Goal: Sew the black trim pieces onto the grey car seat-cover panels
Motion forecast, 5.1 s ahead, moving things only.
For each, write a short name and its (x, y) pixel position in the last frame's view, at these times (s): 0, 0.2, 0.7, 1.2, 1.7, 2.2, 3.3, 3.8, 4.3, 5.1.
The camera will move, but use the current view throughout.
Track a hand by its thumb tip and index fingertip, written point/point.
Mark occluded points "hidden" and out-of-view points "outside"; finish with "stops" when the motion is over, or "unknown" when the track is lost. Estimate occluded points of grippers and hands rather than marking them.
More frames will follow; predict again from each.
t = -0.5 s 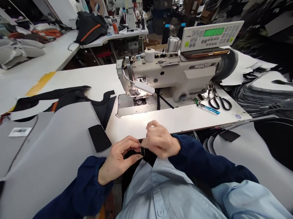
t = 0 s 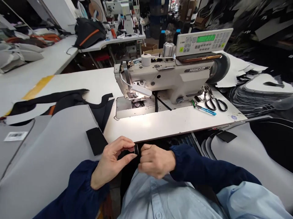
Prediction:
metal bobbin with black thread: (136, 150) (139, 152) (140, 153) (137, 151) (136, 150) (139, 152) (136, 118) hidden hidden hidden
left hand: (135, 153)/(136, 151) (137, 155)/(137, 152) (137, 155)/(137, 153) (137, 154)/(136, 151) (135, 154)/(135, 151) (137, 154)/(137, 150) (136, 116)/(133, 110) (133, 110)/(132, 103) (135, 107)/(134, 107) (137, 105)/(136, 108)
right hand: (142, 157)/(141, 160) (142, 149)/(140, 153) (142, 146)/(141, 151) (140, 145)/(140, 150) (139, 150)/(139, 155) (140, 144)/(139, 149) (142, 120)/(137, 117) (139, 104)/(138, 105) (141, 107)/(137, 103) (145, 106)/(143, 107)

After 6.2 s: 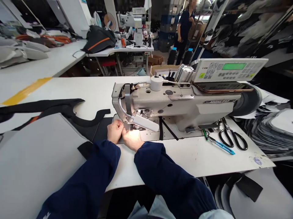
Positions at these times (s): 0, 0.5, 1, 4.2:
left hand: (121, 124)/(121, 126) (112, 121)/(111, 123) unknown
right hand: (126, 135)/(124, 133) (114, 133)/(116, 130) (141, 139)/(146, 131) (145, 131)/(146, 122)

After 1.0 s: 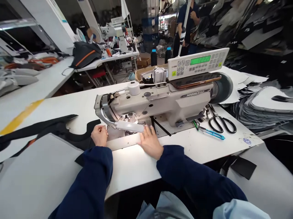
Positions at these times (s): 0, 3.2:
right hand: (136, 142)/(140, 134) (139, 134)/(139, 125)

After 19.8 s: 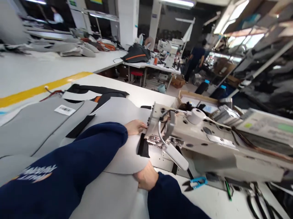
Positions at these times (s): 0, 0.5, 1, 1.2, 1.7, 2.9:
grey seat-cover panel with black trim: (117, 128) (112, 129) (112, 132) (114, 133) (113, 135) (116, 124)
left hand: (141, 131)/(143, 133) (141, 132)/(143, 131) (128, 173)/(141, 165) (124, 171)/(135, 169) (126, 161)/(139, 162) (141, 148)/(141, 148)

